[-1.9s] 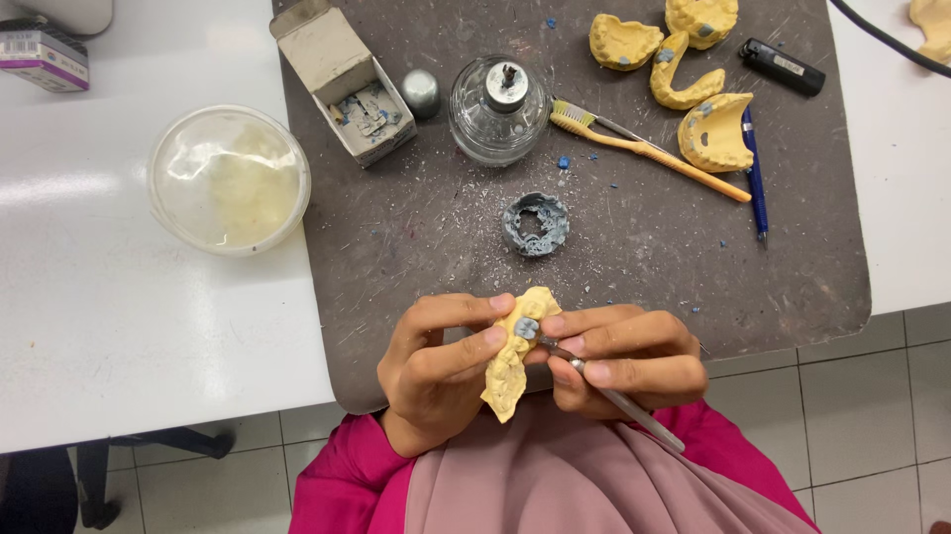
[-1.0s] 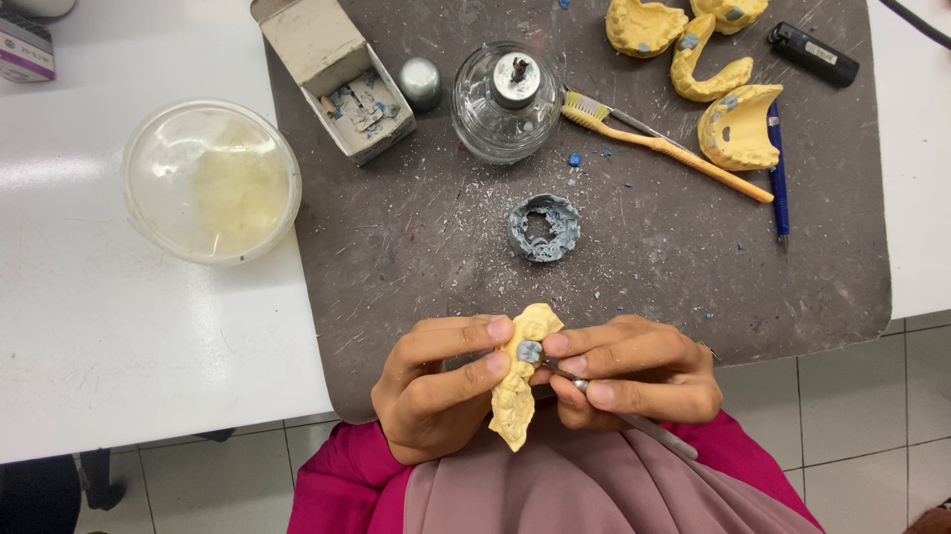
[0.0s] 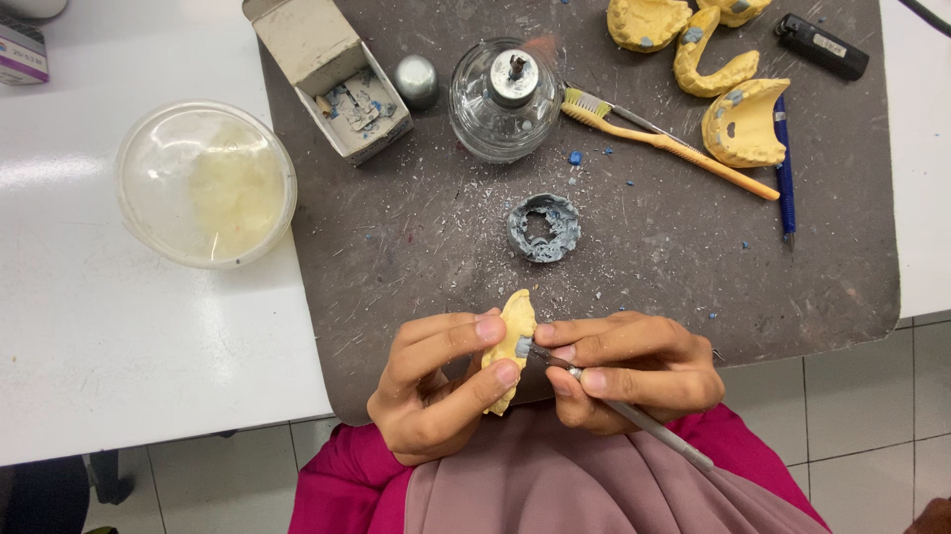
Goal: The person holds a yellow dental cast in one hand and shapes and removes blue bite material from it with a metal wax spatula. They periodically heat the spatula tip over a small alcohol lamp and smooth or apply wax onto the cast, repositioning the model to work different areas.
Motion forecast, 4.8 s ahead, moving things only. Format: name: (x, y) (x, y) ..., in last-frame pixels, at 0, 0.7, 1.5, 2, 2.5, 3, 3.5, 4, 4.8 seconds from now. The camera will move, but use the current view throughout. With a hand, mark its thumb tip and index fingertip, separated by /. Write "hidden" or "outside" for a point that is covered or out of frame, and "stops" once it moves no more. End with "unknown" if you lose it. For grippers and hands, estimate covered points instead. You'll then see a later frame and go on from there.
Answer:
yellow partial dental cast: (510, 346) (523, 341) (517, 354) (503, 365) (489, 369) (486, 371) (462, 364) (417, 335) (415, 343)
metal wax carving tool: (621, 405) (634, 391) (624, 393) (605, 404) (589, 411) (582, 414) (583, 408) (541, 370) (522, 382)
left hand: (509, 353)/(508, 369) (533, 341)/(508, 336) (544, 356)/(496, 338) (531, 364)/(480, 345) (517, 367)/(466, 348) (504, 373)/(464, 365) (484, 386)/(444, 336) (421, 361)/(421, 300) (429, 366)/(412, 308)
right hand: (552, 367)/(591, 370) (569, 357)/(620, 358) (557, 369)/(603, 370) (532, 372)/(573, 377) (523, 379)/(561, 382) (523, 381)/(559, 385) (536, 391)/(579, 380) (494, 365)/(518, 346) (458, 355)/(478, 354)

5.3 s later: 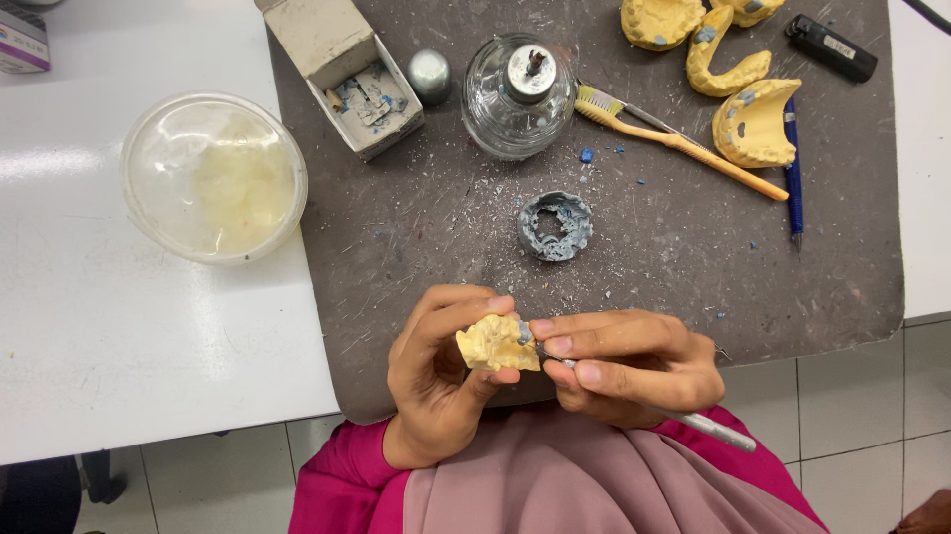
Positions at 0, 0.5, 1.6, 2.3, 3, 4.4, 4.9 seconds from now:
yellow partial dental cast: (498, 344) (500, 347) (530, 378) (519, 354) (517, 346) (495, 339) (508, 351)
metal wax carving tool: (646, 398) (654, 399) (696, 421) (691, 426) (685, 419) (658, 410) (683, 424)
left hand: (510, 371)/(492, 301) (514, 376)/(496, 306) (559, 393)/(525, 336) (531, 386)/(519, 313) (527, 378)/(522, 306) (500, 370)/(507, 299) (519, 379)/(518, 309)
right hand: (552, 364)/(590, 365) (555, 360)/(597, 363) (590, 383)/(637, 383) (575, 385)/(625, 390) (577, 368)/(624, 375) (554, 379)/(590, 377) (570, 385)/(610, 381)

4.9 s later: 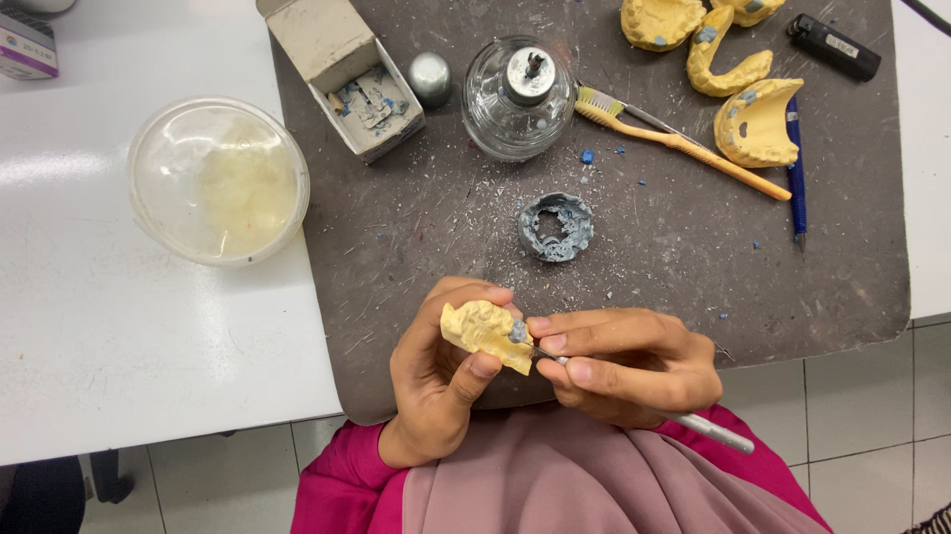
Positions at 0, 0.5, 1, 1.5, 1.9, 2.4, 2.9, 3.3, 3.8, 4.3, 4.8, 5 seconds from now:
yellow partial dental cast: (486, 332) (499, 361) (549, 319) (513, 312) (509, 310) (503, 305) (510, 295) (510, 298) (490, 299) (492, 301) (490, 305) (491, 325)
metal wax carving tool: (640, 396) (655, 403) (668, 373) (669, 347) (664, 345) (656, 344) (670, 334) (669, 340) (639, 354) (640, 363) (635, 389) (660, 370)
left hand: (495, 356)/(497, 294) (516, 372)/(488, 347) (523, 349)/(511, 262) (510, 347)/(485, 257) (502, 344)/(487, 264) (502, 335)/(490, 268) (507, 328)/(494, 257) (508, 335)/(484, 258) (502, 340)/(463, 258) (506, 340)/(462, 267) (511, 345)/(461, 269) (486, 360)/(468, 257)
right hand: (542, 363)/(575, 357) (578, 379)/(628, 369) (603, 350)/(646, 332) (602, 338)/(639, 312) (569, 324)/(641, 310) (560, 324)/(628, 308) (568, 314)/(632, 298) (568, 321)/(635, 301) (543, 331)/(601, 309) (543, 334)/(602, 321) (539, 342)/(602, 340) (577, 350)/(643, 332)

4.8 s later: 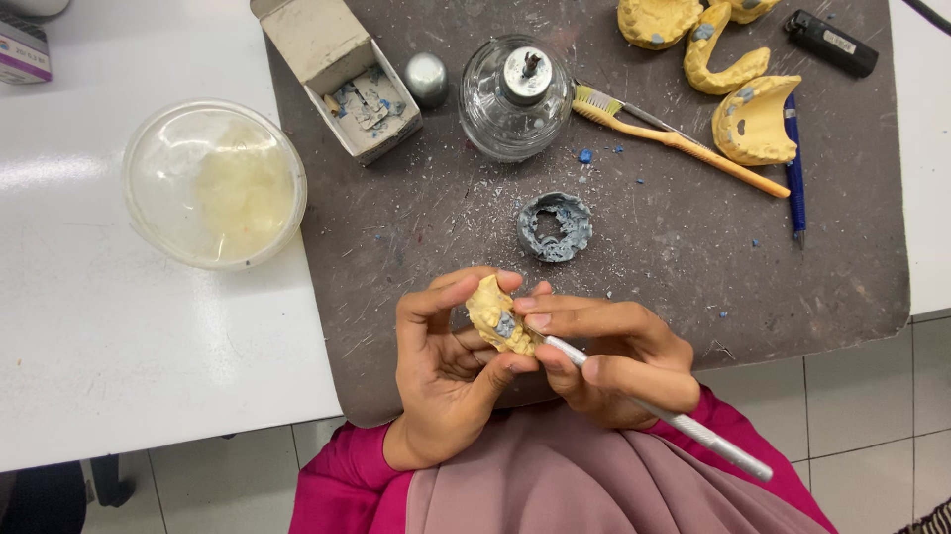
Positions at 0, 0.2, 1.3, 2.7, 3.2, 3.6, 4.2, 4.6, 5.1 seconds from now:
yellow partial dental cast: (499, 316) (501, 336) (437, 371) (467, 362) (477, 359) (480, 362) (493, 372) (501, 369) (501, 365)
metal wax carving tool: (646, 400) (671, 383) (587, 424) (617, 409) (639, 410) (642, 417) (661, 430) (669, 427) (674, 423)
left hand: (521, 355)/(471, 280) (497, 372)/(477, 268) (379, 378)/(478, 301) (444, 408)/(465, 292) (466, 409)/(473, 294) (463, 415)/(474, 300) (474, 424)/(480, 305) (485, 422)/(482, 303) (483, 416)/(498, 295)
right hand: (550, 354)/(613, 352) (588, 362)/(653, 344) (483, 387)/(524, 386) (531, 372)/(581, 366) (545, 375)/(593, 370) (548, 380)/(599, 376) (563, 385)/(617, 381) (570, 382)/(626, 381) (572, 387)/(624, 385)

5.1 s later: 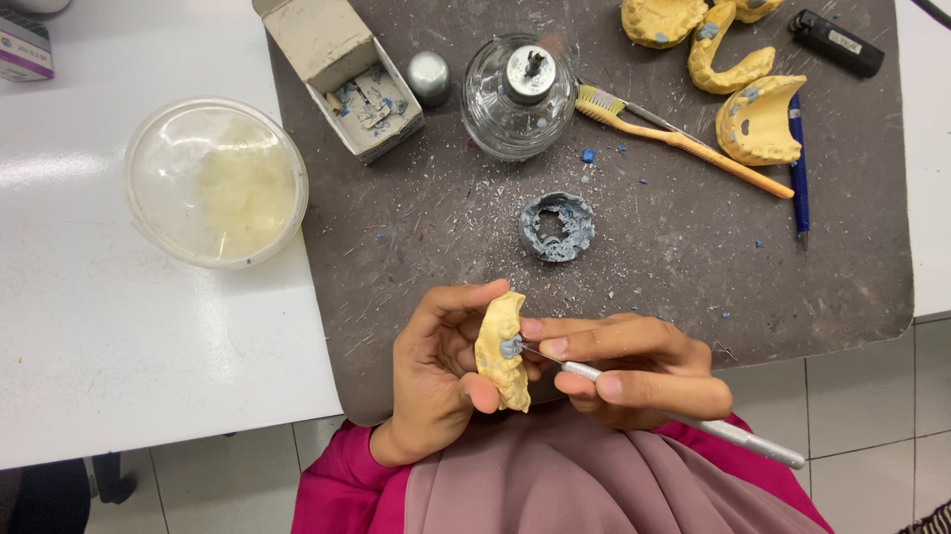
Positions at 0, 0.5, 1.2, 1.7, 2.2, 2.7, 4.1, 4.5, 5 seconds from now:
yellow partial dental cast: (501, 352) (497, 353) (490, 338) (483, 341) (486, 353) (483, 350) (487, 339) (486, 336) (499, 336)
metal wax carving tool: (664, 403) (662, 403) (656, 386) (646, 388) (655, 400) (650, 423) (669, 404) (661, 399) (664, 392)
left hand: (484, 398)/(498, 285) (476, 396)/(499, 286) (469, 376)/(491, 277) (458, 377)/(493, 277) (467, 399)/(483, 289) (500, 405)/(450, 320) (525, 380)/(447, 329) (524, 374)/(447, 330) (534, 365)/(467, 338)
right hand: (568, 371)/(617, 367) (571, 366)/(625, 364) (567, 361)/(619, 353) (550, 361)/(601, 354) (562, 376)/(609, 364) (544, 393)/(594, 383) (560, 373)/(614, 361) (548, 370)/(604, 357) (559, 375)/(617, 358)

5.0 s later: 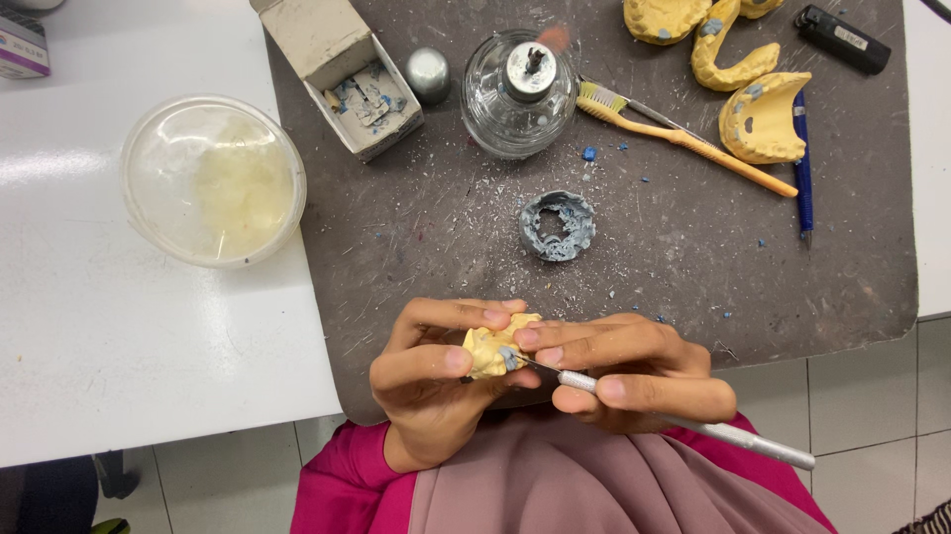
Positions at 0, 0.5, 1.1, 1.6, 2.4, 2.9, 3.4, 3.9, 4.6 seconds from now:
yellow partial dental cast: (496, 347) (500, 345) (507, 344) (472, 356) (461, 354) (449, 347) (458, 352) (471, 339) (473, 333)
metal wax carving tool: (669, 409) (672, 404) (691, 394) (636, 386) (615, 406) (632, 411) (598, 418) (602, 401) (600, 398)
left hand: (533, 377)/(463, 351) (539, 373)/(472, 356) (539, 392)/(471, 330) (432, 382)/(489, 280) (409, 370)/(490, 279) (384, 330)/(504, 294) (402, 349)/(490, 289) (472, 374)/(435, 299) (481, 361)/(439, 297)
right hand: (559, 388)/(620, 374) (574, 398)/(624, 373) (600, 396)/(645, 362) (545, 375)/(592, 358) (512, 374)/(553, 374) (537, 383)/(590, 375) (500, 379)/(545, 372) (519, 378)/(568, 362) (510, 377)/(549, 368)

